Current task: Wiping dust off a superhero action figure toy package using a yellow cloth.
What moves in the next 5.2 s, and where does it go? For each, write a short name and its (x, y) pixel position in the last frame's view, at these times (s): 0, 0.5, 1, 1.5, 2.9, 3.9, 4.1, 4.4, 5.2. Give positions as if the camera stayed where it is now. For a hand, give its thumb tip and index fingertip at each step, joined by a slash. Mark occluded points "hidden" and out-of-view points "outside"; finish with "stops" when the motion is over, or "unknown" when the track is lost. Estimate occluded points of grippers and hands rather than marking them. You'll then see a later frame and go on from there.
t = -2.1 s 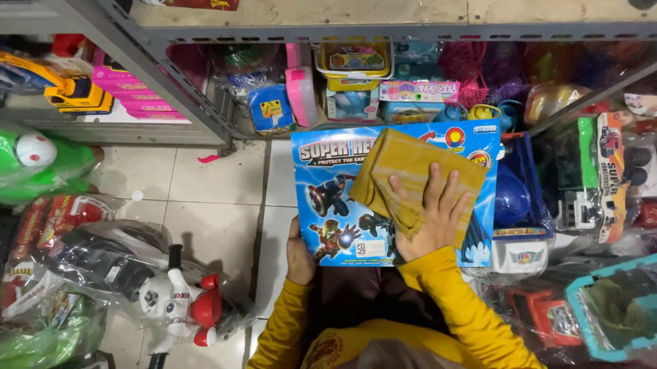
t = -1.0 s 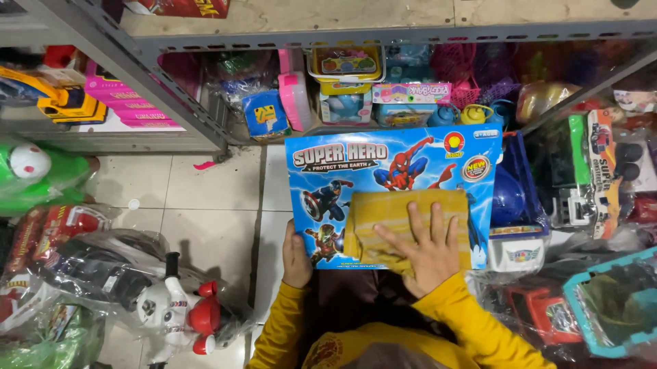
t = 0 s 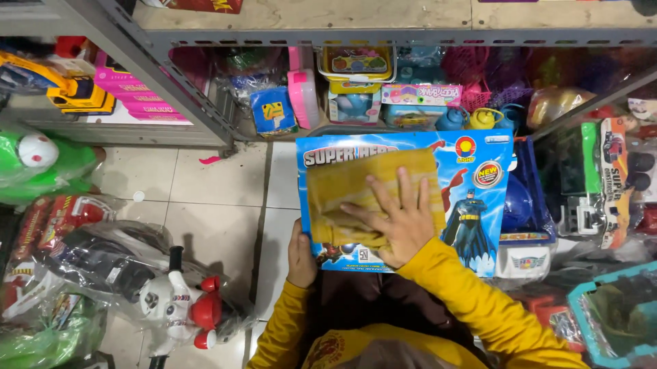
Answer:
yellow cloth: (376, 195) (368, 155) (371, 233) (409, 259) (446, 147) (349, 237) (370, 245) (434, 239) (459, 203)
left hand: (303, 233)/(315, 215) (299, 232)/(313, 214) (279, 239)/(312, 211) (290, 239)/(315, 212) (298, 235)/(314, 212) (306, 236)/(310, 219) (286, 235)/(313, 209) (289, 235)/(313, 210) (304, 235)/(317, 214)
right hand: (376, 221)/(365, 196) (356, 190)/(333, 151) (368, 273)/(334, 244) (408, 280)/(400, 244) (407, 182)/(401, 145) (346, 265)/(324, 234) (358, 264)/(348, 233) (409, 258)/(411, 227) (420, 240)/(417, 201)

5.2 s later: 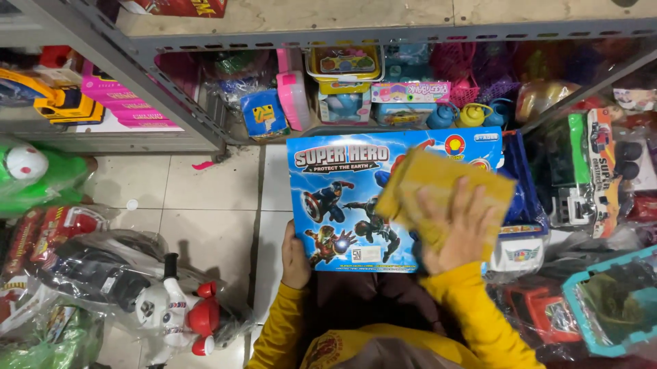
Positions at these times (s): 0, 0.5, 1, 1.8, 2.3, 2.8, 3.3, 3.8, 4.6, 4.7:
yellow cloth: (447, 200) (397, 176) (368, 152) (361, 253) (427, 250) (466, 168) (383, 173) (361, 166) (417, 258) (466, 226)
left hand: (295, 239)/(308, 217) (294, 233)/(307, 215) (288, 240)/(306, 215) (274, 242)/(307, 213) (292, 237)/(307, 216) (294, 237)/(308, 216) (294, 236)/(310, 214) (283, 243)/(304, 215) stops
right hand: (411, 238)/(405, 199) (394, 201)/(393, 167) (347, 211)/(343, 168) (368, 278)/(338, 257) (421, 271)/(418, 235) (423, 208)/(418, 172) (377, 197)/(377, 161) (353, 212)/(322, 177) (410, 294)/(391, 257) (437, 264)/(429, 224)

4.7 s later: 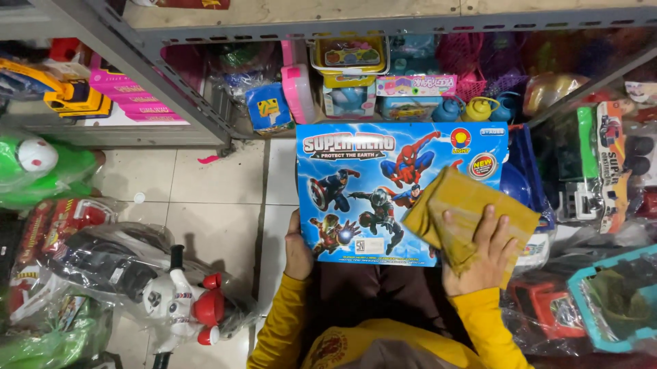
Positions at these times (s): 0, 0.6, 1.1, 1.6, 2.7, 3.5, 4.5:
yellow cloth: (470, 220) (451, 177) (378, 165) (349, 152) (415, 255) (475, 140) (368, 225)
right hand: (440, 258)/(433, 218) (426, 203)/(426, 166) (367, 203)/(358, 168) (350, 198)/(345, 158) (406, 288)/(390, 254) (426, 170)/(429, 131) (361, 252)/(346, 223)

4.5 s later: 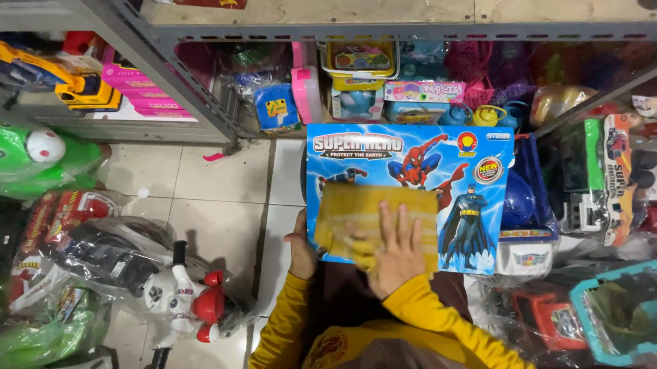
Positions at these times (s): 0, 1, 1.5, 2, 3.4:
blue superhero toy box: (408, 198) (404, 197) (396, 195) (403, 195) (362, 159)
yellow cloth: (376, 227) (435, 174) (425, 208) (545, 179) (489, 209)
left hand: (285, 234)/(316, 206) (293, 234)/(318, 207) (294, 231)/(315, 207) (313, 222)/(316, 205) (386, 261)/(381, 234)
right hand: (367, 253)/(353, 224) (406, 202)/(408, 163) (410, 238)/(399, 203) (534, 206)/(544, 190) (390, 245)/(391, 200)

